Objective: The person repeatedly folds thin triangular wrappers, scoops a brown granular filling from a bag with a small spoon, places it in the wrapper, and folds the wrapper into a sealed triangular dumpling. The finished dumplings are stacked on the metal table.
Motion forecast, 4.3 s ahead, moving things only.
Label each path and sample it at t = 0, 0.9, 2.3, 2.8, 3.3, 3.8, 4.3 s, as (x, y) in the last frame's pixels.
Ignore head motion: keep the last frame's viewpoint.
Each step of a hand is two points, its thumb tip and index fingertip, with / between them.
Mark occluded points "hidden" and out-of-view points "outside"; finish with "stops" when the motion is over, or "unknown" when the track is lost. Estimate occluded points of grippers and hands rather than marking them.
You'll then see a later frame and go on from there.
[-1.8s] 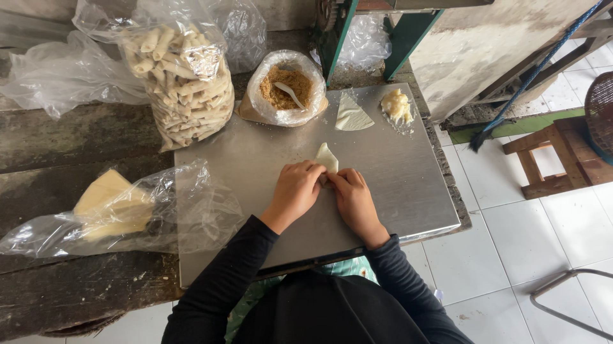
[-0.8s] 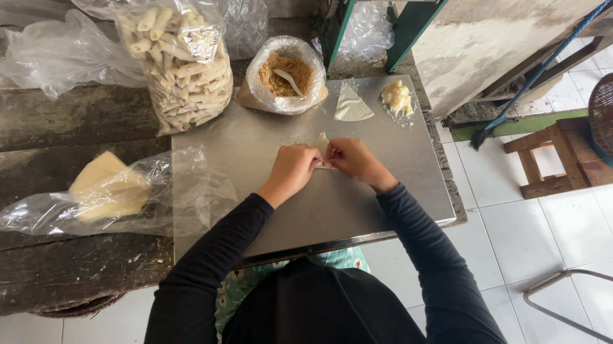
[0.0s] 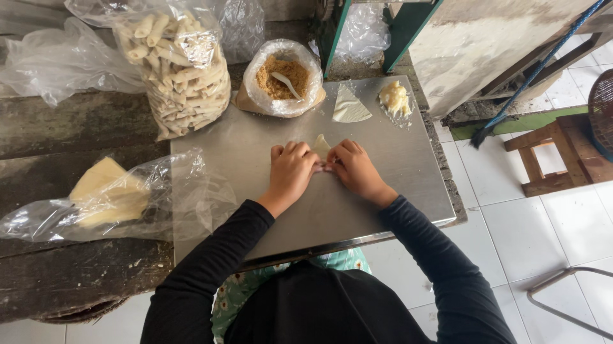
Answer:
thin triangular wrapper: (322, 155) (323, 159) (325, 142) outside hidden hidden hidden
thin triangular wrapper: (350, 107) (350, 107) (345, 100) (347, 90) (337, 111) (325, 136) (329, 139)
small white spoon: (285, 83) (285, 83) (285, 83) (285, 83) (285, 83) (285, 83) (282, 68)
left hand: (322, 163)/(317, 163) (320, 163)/(315, 162) (328, 142)/(320, 137) outside (181, 12)/(161, 11) (313, 130)/(306, 126) (322, 145)/(317, 139)
right hand: (329, 164)/(331, 159) (330, 160)/(331, 156) (338, 121)/(344, 110) (353, 81)/(355, 83) (347, 71)/(348, 72) (304, 100)/(305, 86) (294, 78)/(294, 74)

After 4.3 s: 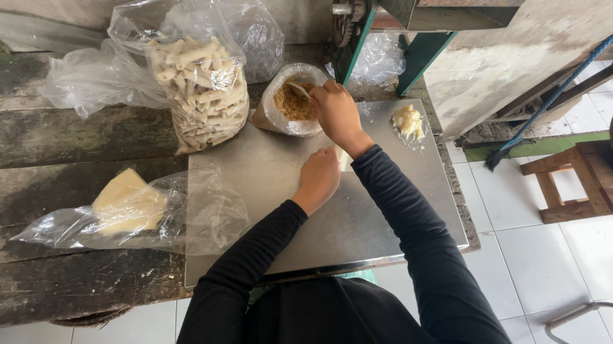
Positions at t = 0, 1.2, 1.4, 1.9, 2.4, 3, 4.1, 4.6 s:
small white spoon: (301, 90) (317, 93) (325, 99) (344, 164) (345, 176) (337, 112) (301, 107) (301, 107)
left hand: (337, 164)/(332, 158) (323, 175)/(318, 161) (323, 176)/(316, 160) (322, 177)/(320, 160) (324, 177)/(325, 159) (325, 174)/(329, 158) (331, 175)/(333, 159) (330, 179)/(332, 168)
right hand: (312, 101)/(313, 97) (342, 85)/(333, 87) (360, 96)/(351, 96) (373, 162)/(365, 161) (369, 191)/(361, 183) (355, 134)/(353, 125) (346, 174)/(349, 169) (339, 180)/(334, 171)

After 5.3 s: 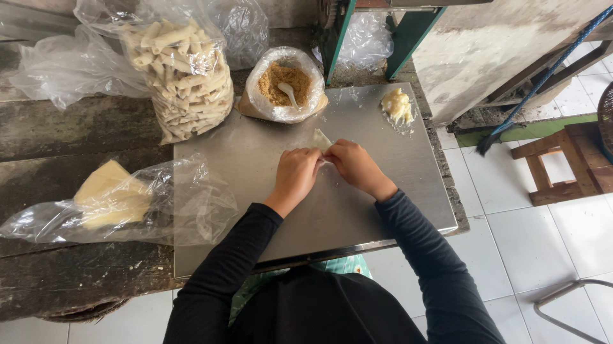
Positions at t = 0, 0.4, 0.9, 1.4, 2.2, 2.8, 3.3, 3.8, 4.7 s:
left hand: (323, 162)/(318, 161) (321, 158)/(314, 152) (318, 156)/(316, 157) (324, 150)/(313, 151) (319, 149)/(313, 151) (319, 149)/(316, 149) (320, 156)/(315, 153) (316, 145)/(310, 136) outside
right hand: (328, 158)/(327, 156) (326, 155)/(329, 152) (327, 158)/(330, 154) (321, 151)/(330, 147) (329, 148)/(330, 145) (330, 147)/(327, 143) (331, 153)/(329, 147) (329, 143)/(332, 137) (336, 120)/(339, 117)

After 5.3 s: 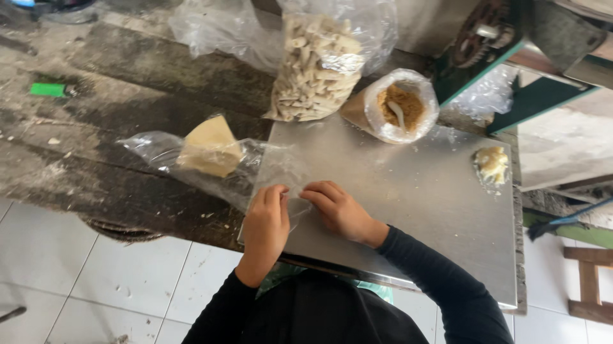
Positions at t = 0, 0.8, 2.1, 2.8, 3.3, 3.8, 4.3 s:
long clear plastic bag: (239, 172) (227, 156) (231, 156) (269, 166) (238, 175) (238, 172) (238, 170)
stack of pale yellow wrappers: (211, 148) (211, 148) (201, 137) (236, 143) (228, 146) stops
stack of pale yellow wrappers: hidden hidden hidden (267, 166) (322, 235) (611, 235) (432, 204)
left hand: (286, 196)/(285, 187) (280, 206)/(283, 199) (205, 148)/(178, 134) (219, 129)/(217, 128) (206, 131)/(201, 100) (344, 204)/(336, 194) (450, 182)/(459, 183)
right hand: (321, 206)/(306, 189) (237, 142)/(223, 123) (217, 135)/(214, 121) (277, 167)/(274, 150) (329, 220)/(325, 207) (580, 228)/(598, 226) (438, 197)/(440, 188)

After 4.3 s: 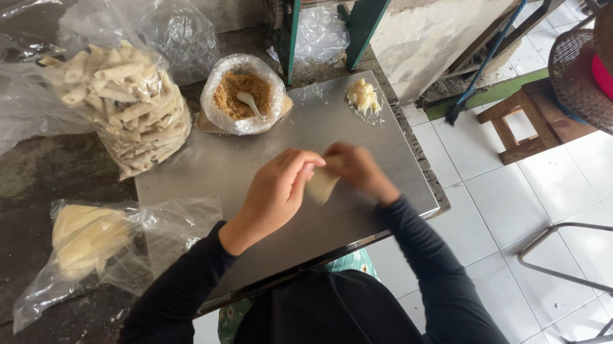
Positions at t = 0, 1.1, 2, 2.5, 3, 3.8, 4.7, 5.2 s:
stack of pale yellow wrappers: (322, 183) (289, 157) (290, 164) (288, 166) (288, 164) (289, 164) (306, 174) (305, 174)
left hand: (309, 167)/(317, 163) (304, 175)/(288, 146) (277, 156)/(298, 157) (275, 156)/(300, 160) (278, 160)/(300, 158) (296, 172)/(300, 155) (301, 181)/(307, 165) (301, 180)/(307, 164)
right hand: (334, 165)/(332, 154) (289, 148)/(289, 138) (304, 180)/(297, 165) (301, 167)/(297, 165) (302, 169)/(298, 166) (300, 169)/(299, 163) (326, 108)/(315, 101) (319, 118)/(308, 109)

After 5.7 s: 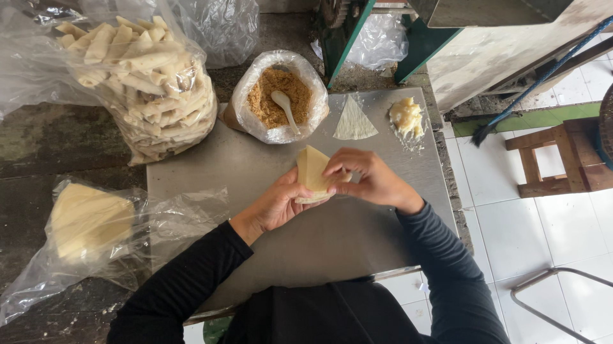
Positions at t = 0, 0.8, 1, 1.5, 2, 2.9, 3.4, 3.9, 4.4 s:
thin triangular wrapper: hidden hidden (341, 153) (350, 119) (350, 118) (353, 123) (353, 123) hidden hidden
thin triangular wrapper: hidden hidden hidden hidden hidden hidden (340, 155) (350, 123) (352, 121)
right hand: (330, 185)/(327, 172) (327, 186)/(324, 180) (348, 148)/(343, 145) (359, 125)/(352, 118) (357, 135)/(347, 128) (329, 186)/(325, 180) (348, 148)/(344, 147) (365, 135)/(352, 126) (362, 141)/(351, 132)

